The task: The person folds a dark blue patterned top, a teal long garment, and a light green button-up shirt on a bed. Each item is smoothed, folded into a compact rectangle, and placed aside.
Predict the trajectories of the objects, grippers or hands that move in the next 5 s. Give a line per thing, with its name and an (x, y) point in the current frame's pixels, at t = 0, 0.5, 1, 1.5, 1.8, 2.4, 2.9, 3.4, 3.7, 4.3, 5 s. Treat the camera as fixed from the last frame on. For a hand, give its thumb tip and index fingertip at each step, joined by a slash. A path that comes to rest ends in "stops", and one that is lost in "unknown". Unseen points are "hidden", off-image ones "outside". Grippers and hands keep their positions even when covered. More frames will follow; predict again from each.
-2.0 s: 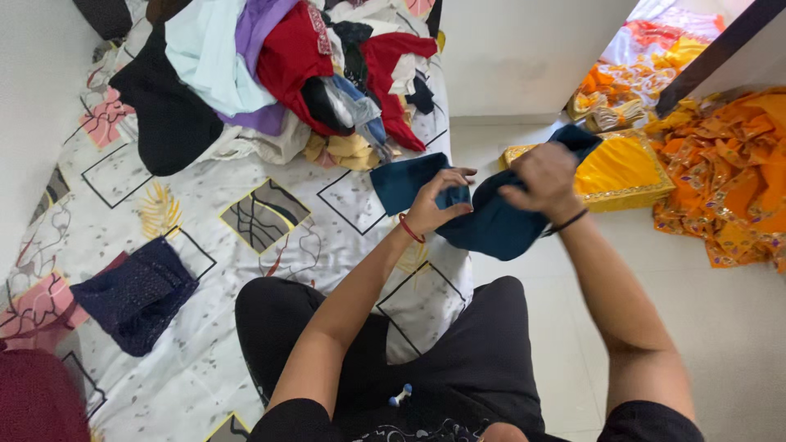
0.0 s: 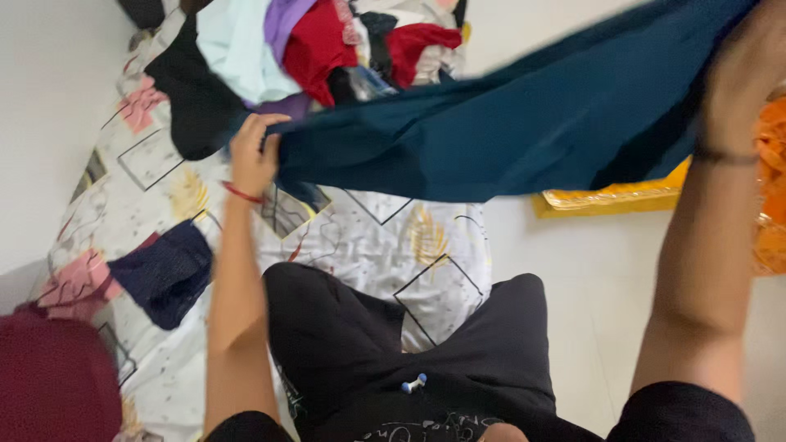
teal trousers: (516, 129) (373, 224) (386, 232) (439, 207) (452, 209) (455, 216) (454, 214) (463, 231) (470, 231) (466, 220) (466, 237)
left hand: (276, 139)/(282, 126) (315, 210)/(315, 197) (328, 229)/(326, 221) (341, 245)/(342, 235) (339, 238)/(336, 232) (302, 228)/(305, 220) (251, 200)/(257, 196) (319, 217)/(313, 210) (321, 221)/(323, 211) (286, 183)/(285, 177) (322, 271)/(323, 267)

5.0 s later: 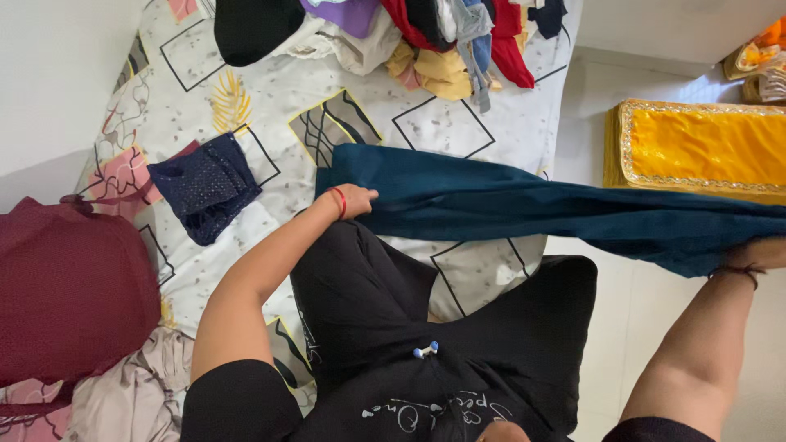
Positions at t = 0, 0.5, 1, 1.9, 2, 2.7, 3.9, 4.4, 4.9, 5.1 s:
teal trousers: (540, 209) (569, 184) (593, 169) (466, 86) (434, 95) (428, 157) (404, 157) (410, 163) (415, 162) (424, 165)
left hand: (367, 212)/(368, 207) (388, 241)/(386, 220) (380, 180)/(387, 175) (194, 105)/(193, 90) (190, 117)/(192, 105) (226, 183)/(229, 172) (236, 158)/(228, 148) (276, 148)/(259, 133) (247, 160)/(247, 144) (243, 157)/(240, 139)

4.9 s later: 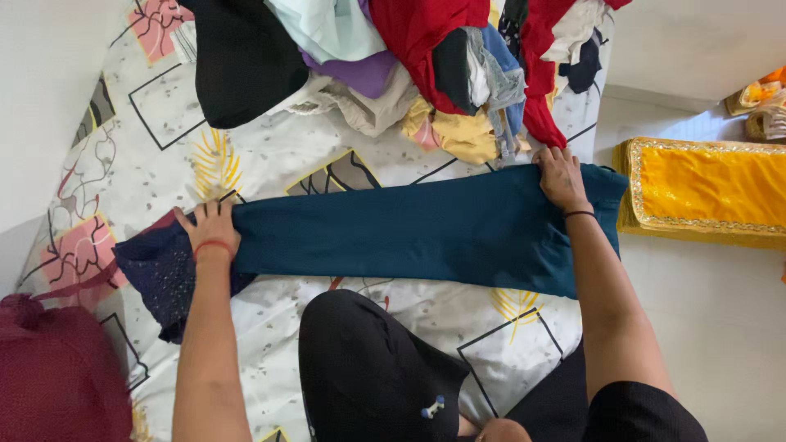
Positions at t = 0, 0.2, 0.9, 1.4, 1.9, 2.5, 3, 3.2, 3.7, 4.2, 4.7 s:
teal trousers: (424, 230) (434, 233) (436, 239) (442, 231) (478, 231) (497, 241) (486, 224) (490, 226) (485, 228) (482, 228) (480, 223)
left hand: (226, 223)/(226, 203) (222, 219)/(218, 198) (218, 228)/(186, 230) (231, 224)/(200, 223) (394, 219)/(376, 210) (449, 257)/(446, 244) (391, 231)/(373, 231) (409, 258)/(385, 243) (427, 251)/(404, 213) stops
right hand: (544, 168)/(539, 161) (550, 162)/(546, 156) (338, 248)/(336, 221) (342, 251)/(342, 222) (438, 215)/(413, 208) (421, 226)/(438, 204) (451, 232)/(465, 215) (453, 233)/(472, 213) (462, 246)/(470, 217) (547, 240)/(557, 223) (592, 201)/(599, 184)

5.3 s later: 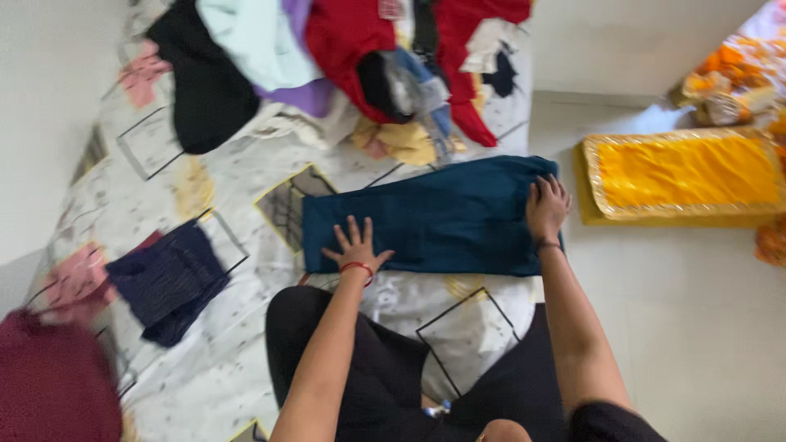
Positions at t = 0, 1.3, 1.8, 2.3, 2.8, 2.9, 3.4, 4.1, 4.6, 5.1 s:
teal trousers: (436, 221) (438, 218) (440, 223) (514, 219) (488, 217) (488, 217) (421, 227) (423, 237) (432, 241) (268, 237)
left hand: (392, 251)/(368, 218) (316, 221)/(308, 221) (313, 222)/(305, 218) (503, 190)/(483, 164) (438, 214)/(417, 209) (438, 215)/(426, 210) (369, 227)/(354, 217) (419, 253)/(395, 220) (389, 240)/(375, 234) (225, 242)/(219, 231)
right hand: (529, 187)/(534, 180) (416, 222)/(423, 210) (412, 227)/(420, 213) (437, 242)/(429, 235) (448, 246)/(437, 242) (446, 251)/(435, 249) (471, 241)/(475, 235) (473, 234)/(488, 228) (484, 235)/(494, 236) (322, 206)/(331, 193)

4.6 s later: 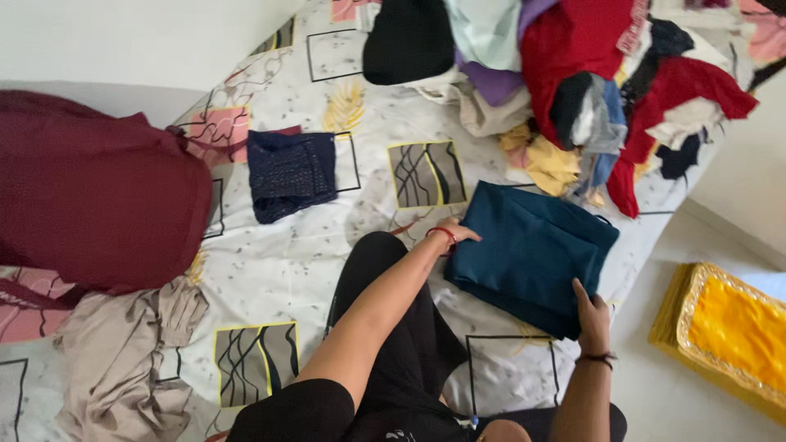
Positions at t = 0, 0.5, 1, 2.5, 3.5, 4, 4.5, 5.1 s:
teal trousers: (531, 258) (412, 172) (293, 100) (314, 95) stops
light green button-up shirt: (485, 32) (485, 32) (485, 32) (499, 131) (481, 270) (686, 108) (569, 201) (569, 207)
left hand: (479, 239)/(465, 228) (359, 162)/(353, 151) (249, 128)/(231, 124) (495, 332)/(512, 322) (484, 329)/(491, 320) (637, 75)/(630, 56) (471, 236)/(476, 225) (475, 244)/(474, 236)
right hand: (574, 281)/(578, 289) (468, 173)/(477, 168) (358, 109)/(365, 96) (565, 291)/(561, 277) (581, 353)/(578, 321) outside (597, 333)/(606, 320) (609, 337)/(615, 335)

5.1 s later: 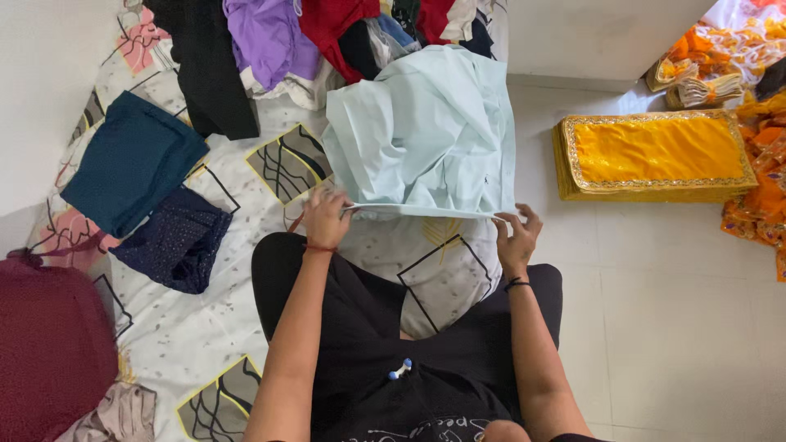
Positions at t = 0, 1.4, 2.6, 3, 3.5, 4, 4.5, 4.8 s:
light green button-up shirt: (424, 138) (429, 206) (439, 222) stops
left hand: (354, 210)/(348, 204) (422, 188)/(417, 179) (416, 213)/(415, 212) (411, 216)/(408, 211) (411, 218)/(408, 212) (406, 217)/(408, 216) (407, 214)/(411, 222) (408, 220)/(413, 228)
right hand: (498, 222)/(500, 217) (456, 178)/(465, 161) (426, 213)/(426, 208) (422, 213)/(423, 208) (420, 217)/(421, 210) (414, 223)/(414, 214) (410, 236)/(408, 227) (415, 237)/(405, 231)

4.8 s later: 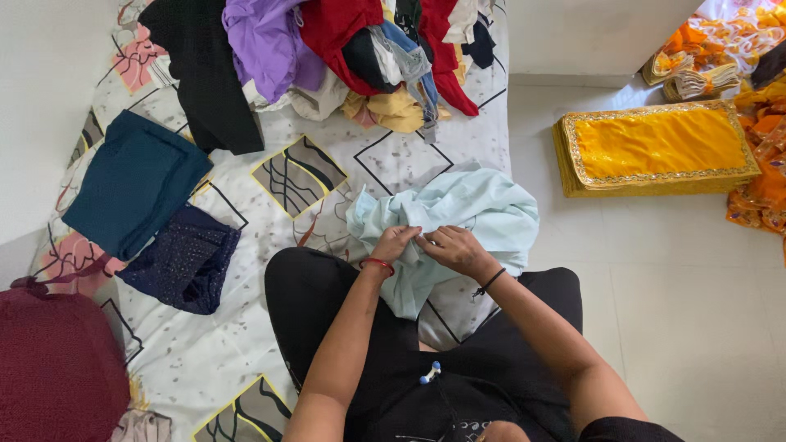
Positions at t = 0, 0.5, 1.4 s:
left hand: (418, 228)/(423, 236) (421, 229)/(426, 232) (441, 237)/(431, 223)
right hand: (429, 247)/(420, 241) (427, 245)/(433, 246) (462, 215)/(452, 209)

